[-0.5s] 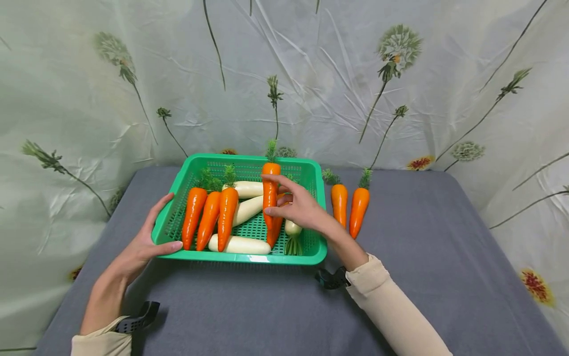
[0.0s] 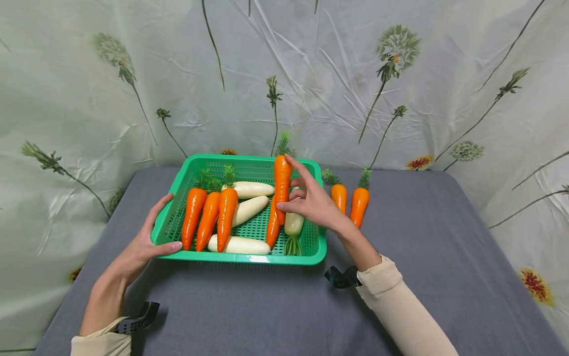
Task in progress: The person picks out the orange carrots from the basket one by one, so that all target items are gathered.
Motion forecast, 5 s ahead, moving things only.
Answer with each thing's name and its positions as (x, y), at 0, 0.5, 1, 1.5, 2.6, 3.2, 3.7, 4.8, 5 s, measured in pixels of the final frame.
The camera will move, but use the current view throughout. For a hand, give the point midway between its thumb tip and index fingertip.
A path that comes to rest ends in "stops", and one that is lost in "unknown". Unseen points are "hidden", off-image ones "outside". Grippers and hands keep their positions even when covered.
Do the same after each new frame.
orange carrot with green top: (282, 185) (295, 181) (313, 178) (330, 181) (363, 196) (374, 205) (378, 212) (369, 213) (367, 212)
right hand: (279, 180) (293, 175) (313, 173) (329, 174) (364, 190) (375, 199) (379, 205) (369, 206) (369, 207)

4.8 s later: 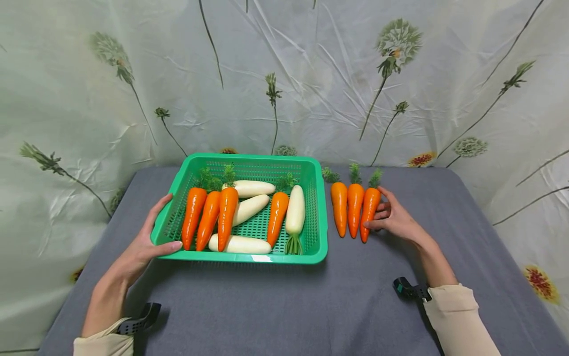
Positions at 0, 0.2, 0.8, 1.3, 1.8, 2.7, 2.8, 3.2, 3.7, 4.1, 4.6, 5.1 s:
right hand: (371, 204) (371, 205) (375, 202) (372, 195) (353, 190) (323, 189) (320, 190) (309, 190) (291, 190) (282, 191) (277, 196) (276, 197)

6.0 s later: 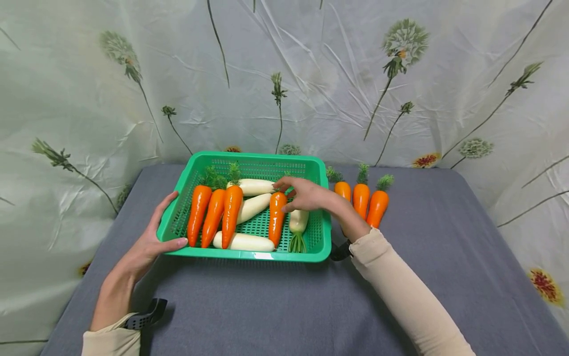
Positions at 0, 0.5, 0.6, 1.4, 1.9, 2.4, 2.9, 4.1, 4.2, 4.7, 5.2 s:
orange carrot with green top: (277, 216) (276, 215) (276, 215) (278, 216) (279, 214) (284, 205) (292, 199) (325, 188) (328, 188) (341, 190) (358, 196)
right hand: (275, 199) (273, 197) (273, 196) (271, 201) (269, 196) (277, 181) (288, 173) (325, 161) (328, 160) (342, 164) (360, 168)

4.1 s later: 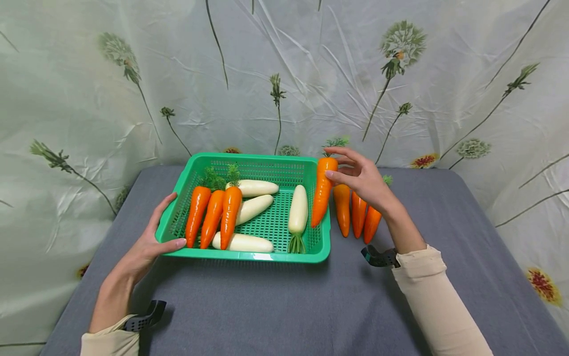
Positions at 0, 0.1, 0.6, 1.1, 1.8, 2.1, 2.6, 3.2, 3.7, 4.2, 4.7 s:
orange carrot with green top: (324, 189) (327, 189) (341, 191) (358, 196) (384, 204) (391, 207) (394, 215) (391, 218) (387, 218) stops
right hand: (324, 162) (327, 161) (341, 164) (359, 168) (387, 180) (394, 186) (399, 195) (398, 199) (395, 198) (392, 197) (397, 195)

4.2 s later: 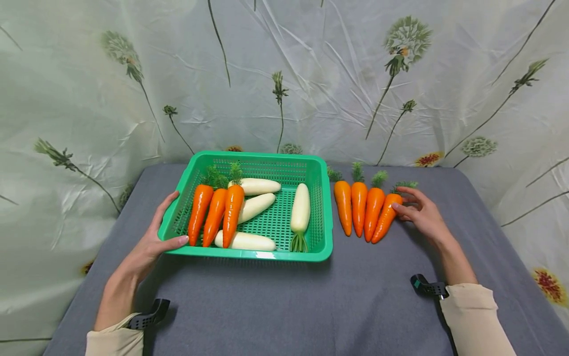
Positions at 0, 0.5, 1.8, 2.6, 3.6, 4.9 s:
right hand: (396, 196) (400, 194) (367, 183) (324, 185) (276, 195) (242, 207)

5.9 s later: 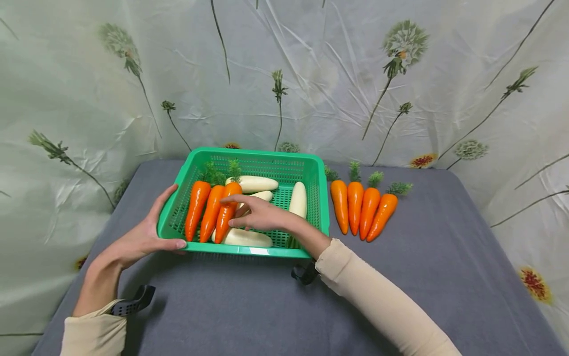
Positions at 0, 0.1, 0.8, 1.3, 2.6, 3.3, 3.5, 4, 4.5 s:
orange carrot with green top: (228, 210) (227, 210) (233, 207) (244, 199) (284, 182) (308, 179) (315, 179) (332, 179) (347, 179)
right hand: (220, 214) (220, 215) (223, 219) (232, 204) (277, 188) (302, 183) (310, 182) (330, 181) (344, 182)

